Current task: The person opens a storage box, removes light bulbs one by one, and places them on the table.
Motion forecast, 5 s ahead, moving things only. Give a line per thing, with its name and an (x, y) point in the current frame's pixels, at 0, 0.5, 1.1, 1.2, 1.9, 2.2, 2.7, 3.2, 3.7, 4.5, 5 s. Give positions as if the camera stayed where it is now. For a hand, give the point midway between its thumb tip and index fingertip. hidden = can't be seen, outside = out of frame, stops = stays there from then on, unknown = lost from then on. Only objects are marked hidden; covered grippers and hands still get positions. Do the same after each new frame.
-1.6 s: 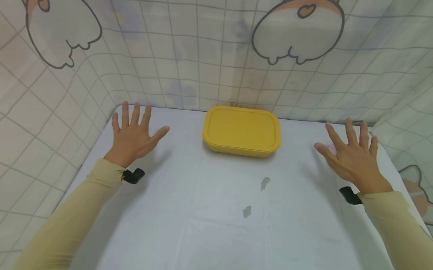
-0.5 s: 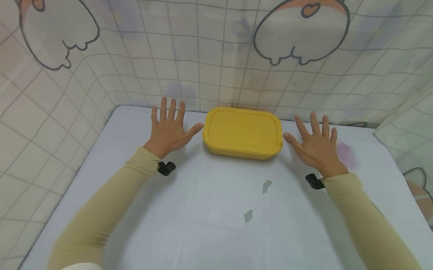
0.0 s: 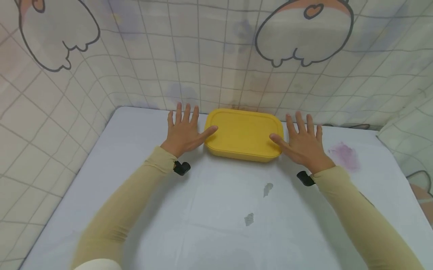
yellow plastic storage box: (243, 151) (243, 151) (244, 151) (243, 152) (243, 152) (243, 154) (242, 158) (242, 163) (242, 168) (241, 174) (241, 183)
yellow box lid: (244, 133) (244, 133) (245, 133) (244, 133) (244, 134) (243, 136) (243, 139) (243, 144) (242, 149) (242, 156) (242, 164)
left hand: (206, 118) (214, 119) (215, 122) (215, 122) (213, 125) (212, 128) (210, 132) (209, 137) (208, 140) (206, 149) (204, 156)
right hand: (277, 125) (273, 124) (270, 127) (270, 128) (270, 132) (270, 133) (270, 138) (270, 143) (271, 149) (271, 155) (271, 164)

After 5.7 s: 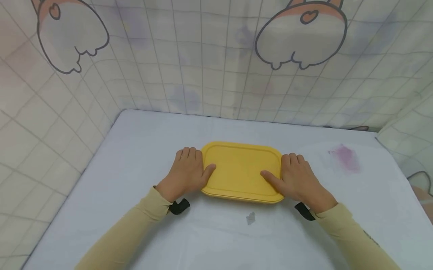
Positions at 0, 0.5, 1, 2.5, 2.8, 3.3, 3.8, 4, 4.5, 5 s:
yellow plastic storage box: (242, 191) (241, 197) (241, 201) stops
left hand: (205, 165) (204, 171) (204, 174) (200, 163) (200, 165) stops
right hand: (273, 172) (273, 176) (273, 178) (280, 169) (281, 174) (282, 177) stops

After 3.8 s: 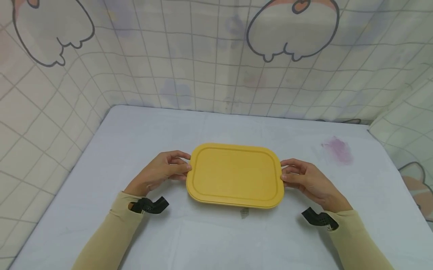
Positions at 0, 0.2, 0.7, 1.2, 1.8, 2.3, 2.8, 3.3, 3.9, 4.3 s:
yellow box lid: (235, 175) (236, 176) (236, 175) (236, 175) (237, 173) (237, 171) (238, 166) (239, 158) (238, 151) (239, 141)
left hand: (192, 163) (192, 164) (192, 163) (192, 163) (191, 161) (191, 159) (191, 153) (191, 146) (191, 138) (193, 131)
right hand: (277, 170) (277, 171) (278, 170) (278, 169) (280, 167) (280, 165) (282, 159) (284, 151) (280, 144) (280, 135)

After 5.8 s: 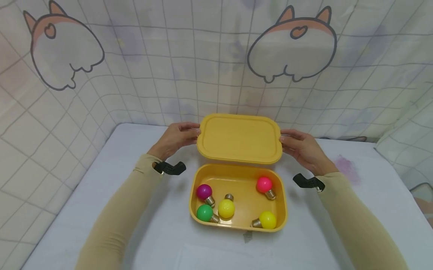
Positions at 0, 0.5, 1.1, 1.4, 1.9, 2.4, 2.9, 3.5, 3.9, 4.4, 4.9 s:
yellow box lid: (239, 139) (239, 142) (238, 148) stops
left hand: (200, 130) (202, 134) (201, 135) (201, 138) (205, 141) (204, 144) (200, 146) (203, 154) (202, 163) (205, 171) (204, 174)
right hand: (276, 135) (274, 139) (272, 143) (270, 147) (270, 149) (271, 150) (277, 148) (276, 155) (272, 163) (254, 178) (234, 187)

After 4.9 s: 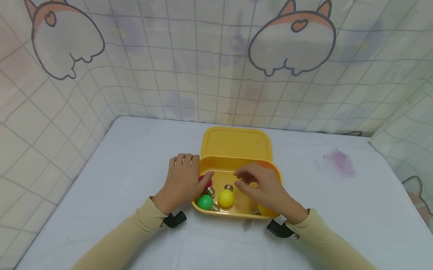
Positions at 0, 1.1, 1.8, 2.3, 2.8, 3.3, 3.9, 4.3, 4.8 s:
left hand: (205, 166) (202, 172) (201, 172) (197, 172) stops
right hand: (234, 179) (223, 188) (223, 194) (220, 198) (220, 199) (220, 197) (223, 194) stops

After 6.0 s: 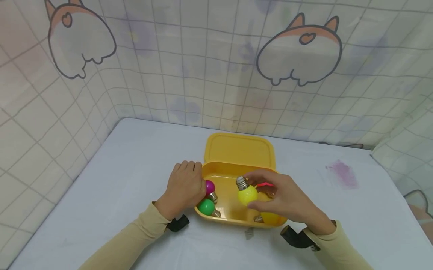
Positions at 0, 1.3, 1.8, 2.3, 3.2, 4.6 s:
yellow light bulb: (246, 193) (280, 180) (289, 176) (293, 174) (297, 173) (298, 180)
right hand: (245, 191) (278, 178) (288, 174) (290, 172) (293, 171) (292, 177)

